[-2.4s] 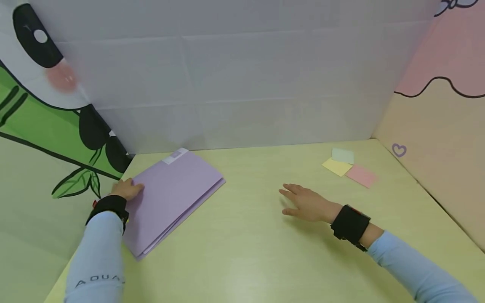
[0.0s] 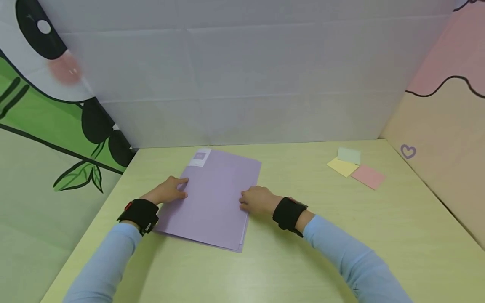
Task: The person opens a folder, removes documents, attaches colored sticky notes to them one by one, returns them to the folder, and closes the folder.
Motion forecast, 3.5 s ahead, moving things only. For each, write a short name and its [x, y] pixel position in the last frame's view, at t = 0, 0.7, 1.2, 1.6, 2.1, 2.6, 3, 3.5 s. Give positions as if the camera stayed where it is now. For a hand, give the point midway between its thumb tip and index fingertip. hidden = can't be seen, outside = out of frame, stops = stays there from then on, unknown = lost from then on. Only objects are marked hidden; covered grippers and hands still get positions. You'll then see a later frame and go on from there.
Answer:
purple folder: [213, 198] [243, 199] [263, 202] [270, 202] [271, 201] stops
left hand: [181, 186] [207, 194] [226, 199] [232, 199] [244, 213] [267, 238] [267, 228] [268, 226]
right hand: [238, 207] [267, 201] [287, 202] [293, 203] [297, 199] [309, 204] [306, 201] [295, 203]

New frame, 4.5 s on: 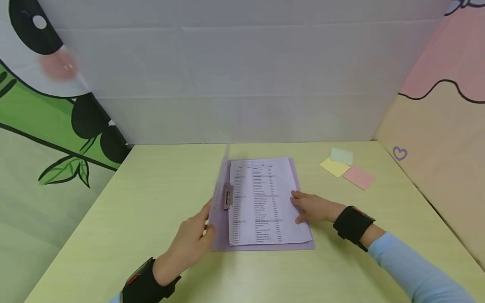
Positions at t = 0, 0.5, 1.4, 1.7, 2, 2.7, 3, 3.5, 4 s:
left hand: [210, 211] [162, 209] [159, 230] [160, 238] [168, 231] [216, 182] [218, 182] [223, 187] unknown

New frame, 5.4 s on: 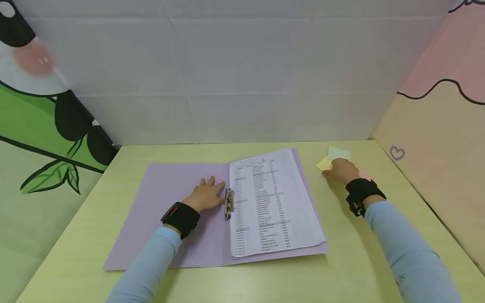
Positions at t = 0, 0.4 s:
right hand: [320, 171] [299, 155]

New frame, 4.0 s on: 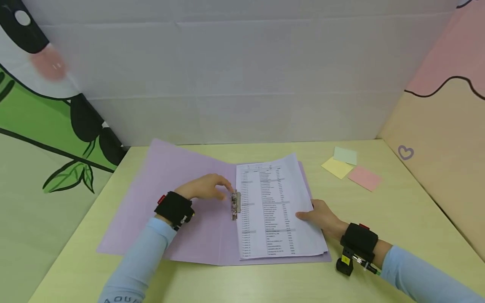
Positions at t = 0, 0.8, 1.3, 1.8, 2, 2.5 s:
left hand: [224, 196] [229, 179] [229, 181] [230, 242] [232, 244] unknown

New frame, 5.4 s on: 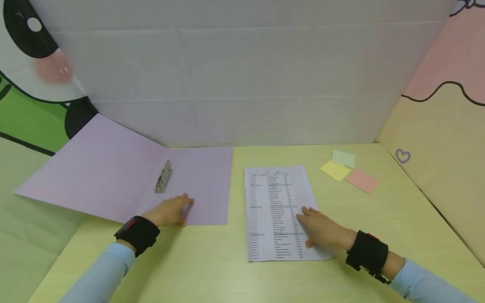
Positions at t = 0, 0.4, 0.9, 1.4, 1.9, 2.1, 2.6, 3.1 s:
purple folder: [150, 182] [138, 180] [127, 178] stops
stack of printed documents: [283, 212] [283, 212] [283, 212] [283, 212] [283, 213] [281, 212] [265, 216] [265, 216]
left hand: [184, 212] [171, 210] [157, 209] [181, 207] [254, 232] [251, 232] [234, 236] [239, 236]

